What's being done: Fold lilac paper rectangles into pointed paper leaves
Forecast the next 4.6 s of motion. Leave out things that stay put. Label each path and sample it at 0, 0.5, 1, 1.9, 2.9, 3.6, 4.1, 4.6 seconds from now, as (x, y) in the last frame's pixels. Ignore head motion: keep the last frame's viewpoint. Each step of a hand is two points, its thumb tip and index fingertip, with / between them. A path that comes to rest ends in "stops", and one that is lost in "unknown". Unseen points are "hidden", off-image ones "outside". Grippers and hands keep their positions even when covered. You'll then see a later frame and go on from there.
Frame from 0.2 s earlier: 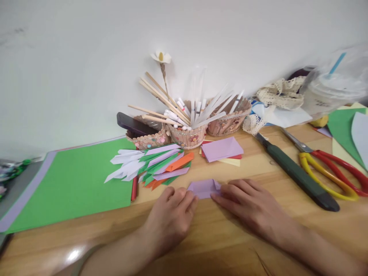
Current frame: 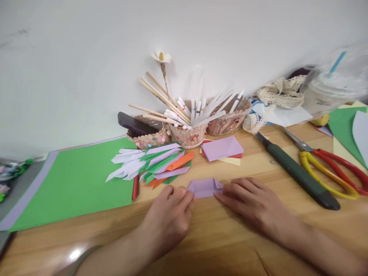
left hand: (188, 203)/(195, 198) (186, 203)/(191, 199) (197, 208)/(205, 198) (191, 196)/(195, 193) (193, 192)/(193, 196) (190, 189)/(189, 196) stops
right hand: (234, 202)/(215, 195) (238, 202)/(221, 196) (222, 227)/(204, 218) (220, 194)/(212, 184) (217, 191)/(215, 194) (216, 184)/(217, 191) (215, 183)/(217, 189) (219, 187)/(215, 189)

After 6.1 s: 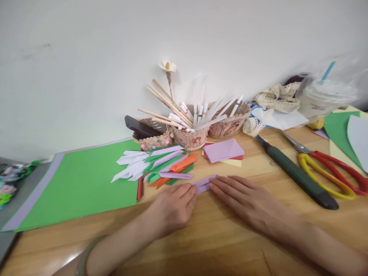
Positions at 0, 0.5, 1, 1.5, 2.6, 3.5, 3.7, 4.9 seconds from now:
lilac paper piece: (204, 185) (208, 195) (207, 193) (206, 194) (208, 194) (205, 196) (208, 193) (213, 199)
left hand: (193, 200)/(197, 194) (203, 209)/(205, 205) (199, 196)/(203, 197) (195, 194)/(197, 199) (187, 208)/(191, 203) (185, 209)/(190, 205) (186, 208)/(189, 207) (200, 197)/(197, 202)
right hand: (231, 200)/(210, 189) (227, 204)/(213, 197) (217, 193)/(216, 196) (213, 188)/(215, 192) (222, 179)/(224, 185) (231, 211)/(215, 189) (238, 203)/(222, 184) (224, 195)/(233, 207)

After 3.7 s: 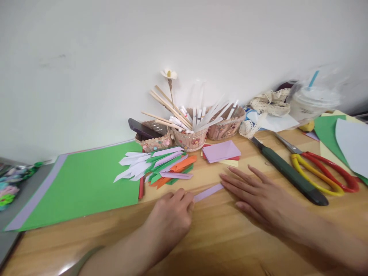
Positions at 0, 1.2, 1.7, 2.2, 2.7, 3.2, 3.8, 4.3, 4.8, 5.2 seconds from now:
lilac paper piece: (207, 192) (212, 196) (173, 163) (171, 160) (167, 162) stops
lilac paper piece: (221, 152) (221, 152) (221, 152) (221, 152) (220, 152) (223, 151) (222, 151) (209, 193) stops
folded lilac paper leaf: (176, 176) (176, 176) (176, 176) (170, 167) hidden hidden (167, 169) stops
left hand: (186, 206)/(189, 206) (200, 195)/(196, 200) (175, 177)/(175, 166) (170, 163)/(168, 161) (181, 176)/(187, 170) (178, 178)/(185, 171) (209, 216)/(214, 206) (206, 205)/(206, 210) (194, 203)/(198, 207) (189, 197)/(192, 200)
right hand: (236, 201)/(221, 183) (222, 192)/(231, 205) (231, 171)/(227, 179) (230, 173)/(225, 180) (227, 163)/(222, 148) (239, 160)/(228, 160) (233, 159)/(230, 160) (226, 204)/(217, 206) (219, 190)/(224, 196) (219, 188)/(220, 190)

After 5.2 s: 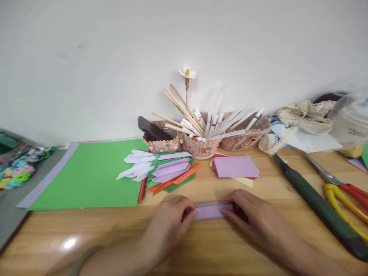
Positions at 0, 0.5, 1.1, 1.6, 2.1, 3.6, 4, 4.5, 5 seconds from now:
lilac paper piece: (210, 211) (209, 208) (209, 208) (209, 208) (211, 207) (215, 204) (219, 202) (215, 202) (218, 200)
left hand: (191, 210)/(193, 214) (190, 206)/(192, 212) (188, 208)/(190, 210) (186, 207)/(190, 210) (198, 206)/(202, 203) (196, 227)/(201, 211) (197, 227)/(205, 213) (196, 228)/(204, 215) (194, 229)/(205, 216)
right hand: (226, 207)/(226, 209) (227, 205)/(223, 204) (228, 202)/(225, 200) (227, 204)/(227, 201) (226, 202)/(228, 208) (251, 222)/(223, 202) (240, 218)/(218, 204) (260, 212)/(231, 195) (259, 211)/(234, 193)

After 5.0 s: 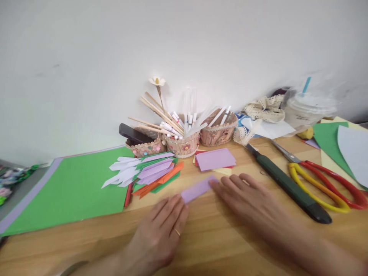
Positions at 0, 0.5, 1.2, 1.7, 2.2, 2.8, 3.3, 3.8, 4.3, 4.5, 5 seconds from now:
lilac paper piece: (198, 189) (196, 196) (202, 205) (195, 216) (203, 200) (203, 198) (201, 195) stops
left hand: (178, 220)/(190, 207) (182, 226)/(187, 208) (188, 216)/(194, 203) (192, 221)/(194, 217) (193, 232)/(196, 225) (189, 229)/(192, 223) (191, 229)/(193, 226) (192, 229)/(194, 226) (194, 226)/(199, 219) (196, 225)/(196, 224) (197, 225)/(198, 221)
right hand: (236, 194)/(215, 182) (236, 196)/(212, 187) (208, 203)/(206, 210) (211, 225)/(200, 228) (210, 219)/(205, 218) (209, 214)/(203, 215) (207, 209)/(206, 218) (206, 205)/(207, 215) (206, 206)/(207, 215) (207, 206)/(207, 216) (210, 206)/(202, 212)

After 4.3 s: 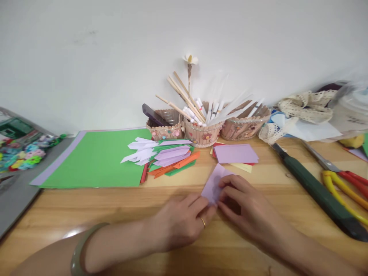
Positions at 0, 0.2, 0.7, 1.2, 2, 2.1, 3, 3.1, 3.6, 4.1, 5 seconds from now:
lilac paper piece: (216, 185) (216, 185) (217, 185) (218, 210) (231, 221) stops
left hand: (207, 214)/(212, 209) (208, 214)/(207, 213) (209, 214)/(209, 211) (204, 203)/(203, 199) (203, 208)/(211, 198) (203, 207)/(210, 198) (203, 208)/(212, 199) (203, 209)/(213, 200) (207, 207)/(215, 199) (202, 206)/(214, 200) (194, 205)/(215, 199)
right hand: (222, 198)/(221, 206) (222, 198)/(222, 207) (225, 199)/(216, 203) (224, 227)/(208, 217) (223, 189)/(221, 191) (223, 191)/(220, 193) (227, 203)/(219, 203) (227, 204)/(220, 204) (225, 202)/(218, 202) (233, 197)/(211, 191) (247, 225)/(245, 241)

